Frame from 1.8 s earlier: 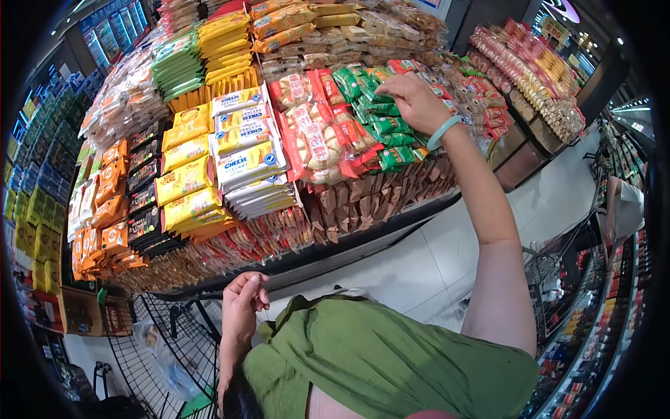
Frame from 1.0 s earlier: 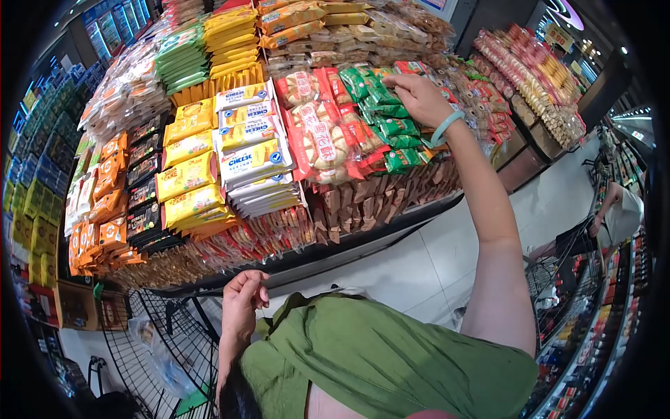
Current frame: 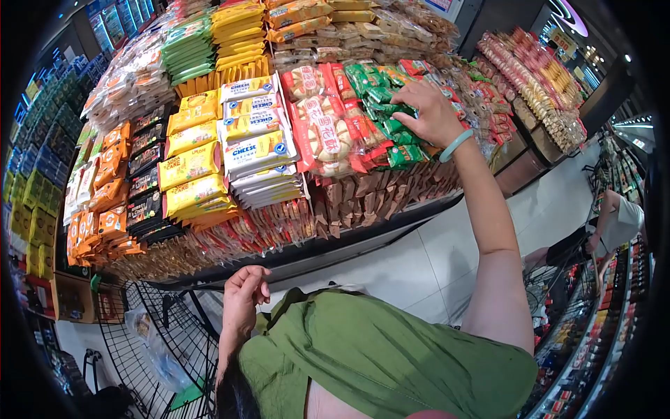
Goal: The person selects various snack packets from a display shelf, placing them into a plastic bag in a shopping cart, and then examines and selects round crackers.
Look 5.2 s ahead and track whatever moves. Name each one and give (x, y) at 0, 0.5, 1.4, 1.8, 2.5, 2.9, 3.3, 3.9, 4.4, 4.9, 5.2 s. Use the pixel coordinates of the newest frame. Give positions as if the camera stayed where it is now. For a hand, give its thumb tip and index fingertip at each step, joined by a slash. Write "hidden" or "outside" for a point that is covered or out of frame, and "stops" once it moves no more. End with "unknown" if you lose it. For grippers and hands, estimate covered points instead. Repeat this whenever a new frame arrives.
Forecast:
crumpled clear plastic bag: (171, 370) (171, 370) (171, 370) (171, 370) (171, 370) (171, 370) (171, 370) (185, 356) (191, 354) stops
right hand: (399, 115)/(400, 104) (402, 106)/(406, 102) (408, 109)/(411, 105) (408, 109)/(407, 101) (394, 112)/(383, 88) (199, 313)/(189, 301) (161, 352)/(157, 352) (169, 360)/(165, 361) stops

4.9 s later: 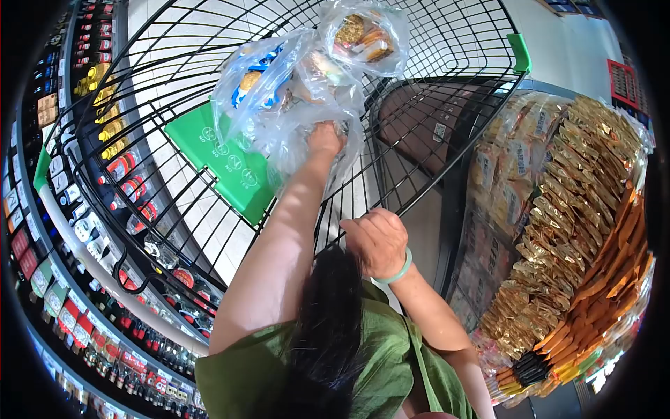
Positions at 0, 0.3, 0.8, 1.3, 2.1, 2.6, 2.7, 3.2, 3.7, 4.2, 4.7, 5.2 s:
small round cookie in clear and blue wrapper: hidden hidden hidden hidden (480, 418) outside outside outside (481, 410) (482, 406) outside outside
small round cookie in clear wrapper: hidden hidden (314, 145) (320, 173) (454, 412) outside outside outside outside stops
crumpled clear plastic bag: (312, 147) (312, 146) (305, 157) (317, 229) (317, 229) hidden hidden hidden hidden hidden hidden hidden
left hand: (341, 136)/(327, 122) (338, 136)/(325, 118) (327, 130)/(317, 120) (337, 165)/(332, 135) (468, 413)/(501, 386) outside outside outside outside outside outside outside
right hand: (353, 239)/(347, 224) (353, 240)/(347, 225) (351, 241)/(352, 234) (381, 246)/(386, 225) (466, 418)/(487, 401) outside outside outside (478, 410)/(484, 409) (478, 408)/(484, 406) outside outside

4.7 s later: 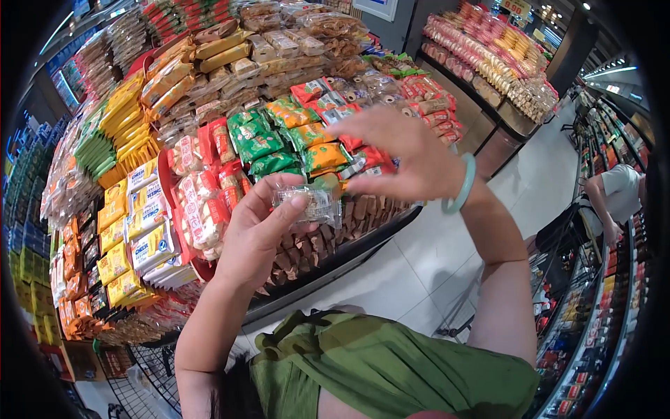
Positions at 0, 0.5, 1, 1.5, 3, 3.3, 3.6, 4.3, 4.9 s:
small round cookie in clear wrapper: (308, 204) (317, 204) (359, 74) (346, 82) (340, 98) (350, 108) (355, 89) (351, 83) (364, 79)
left hand: (299, 197)/(300, 180) (316, 191)/(305, 174) (295, 164)/(301, 152) (276, 208)/(284, 199) (328, 110)/(327, 104) (333, 113)/(347, 96) (334, 105)/(354, 81) (286, 153)/(299, 125) (310, 154)/(323, 129)
right hand: (356, 176)/(338, 130) (335, 222)/(327, 184) (369, 84)/(364, 67) (357, 89)/(351, 76) (347, 116)/(342, 81) (358, 110)/(340, 98) (359, 100)/(345, 84) (354, 86)/(349, 75) (415, 88)/(409, 77)

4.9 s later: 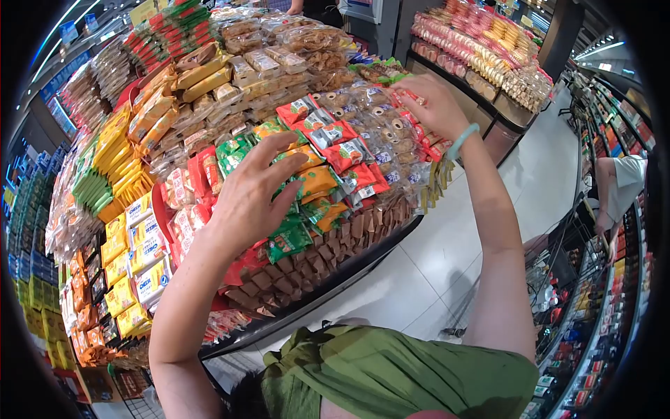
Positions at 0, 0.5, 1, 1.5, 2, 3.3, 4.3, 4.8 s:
black wire shopping cart with green trim: (141, 396) (141, 396) (141, 396) (141, 396) (141, 396) outside outside (134, 410)
crumpled clear plastic bag: hidden hidden hidden outside outside outside outside (181, 405)
left hand: (294, 186)/(306, 159) (306, 206)/(317, 182) (193, 302)/(190, 282) outside/(140, 418) outside outside (144, 418)/(133, 412) (182, 409)/(184, 410)
right hand: (402, 99)/(396, 87) (402, 130)/(395, 125) (405, 147)/(394, 137) (218, 402)/(213, 402) (185, 407)/(183, 391) (173, 415)/(173, 405) (148, 409)/(149, 397) (138, 403)/(137, 393)

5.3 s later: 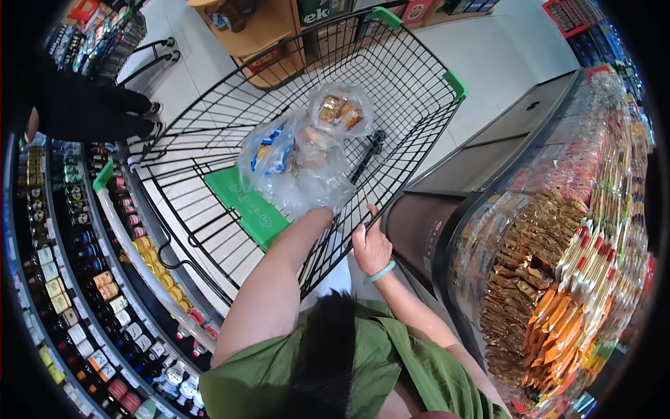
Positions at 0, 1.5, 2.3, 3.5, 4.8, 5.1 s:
black wire shopping cart with green trim: (293, 162) (333, 135) (410, 98) (470, 46) (490, 21) (488, 19)
crumpled clear plastic bag: (311, 191) (489, 63) stops
left hand: (331, 230)/(324, 223) (249, 210)/(253, 195) (320, 131)/(320, 130) (411, 36)/(399, 38) outside outside
right hand: (360, 228)/(373, 206) (395, 184)/(405, 178) (433, 149)/(441, 152) (471, 92)/(475, 105) (479, 58)/(484, 66) (482, 59)/(483, 66)

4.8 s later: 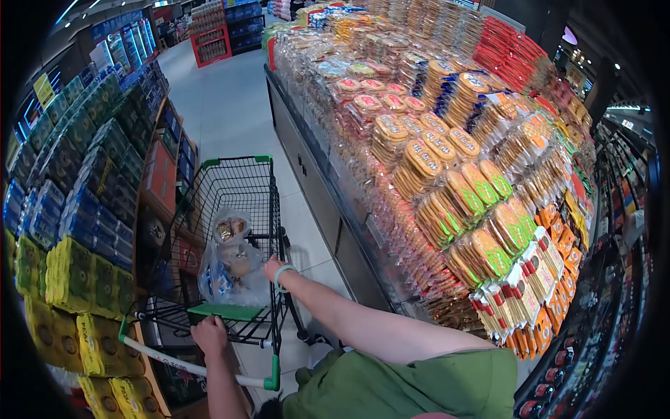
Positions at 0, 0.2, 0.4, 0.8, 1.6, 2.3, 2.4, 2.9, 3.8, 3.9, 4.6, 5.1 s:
black wire shopping cart with green trim: (225, 257) (220, 248) (217, 236) (208, 228) (212, 182) (216, 150) (217, 146) (215, 133) (213, 123) (213, 126) (211, 128) (209, 122)
clear packet of golden crackers: (237, 226) (237, 226) (237, 226) (237, 226) (237, 226) (237, 226) (237, 226) (237, 226) hidden hidden (234, 135) (234, 140)
left hand: (215, 318)/(215, 325) (207, 303)/(207, 308) (207, 288)/(207, 295) (207, 256)/(207, 265) (210, 199)/(209, 208) (216, 160)/(214, 169) (214, 156)/(212, 165) (209, 146)/(206, 153) (204, 138)/(202, 140) (204, 139)/(203, 139) (203, 140)/(203, 140) (212, 123)/(204, 121)
right hand: (265, 274)/(271, 263) (261, 258)/(268, 254) (257, 244)/(267, 235) (257, 215)/(268, 212) (254, 172)/(264, 171) (256, 147)/(265, 147) (255, 146)/(263, 146) (249, 135)/(257, 136) (230, 126)/(230, 125) (228, 129)/(227, 125) (233, 129)/(233, 129) (227, 120)/(227, 124)

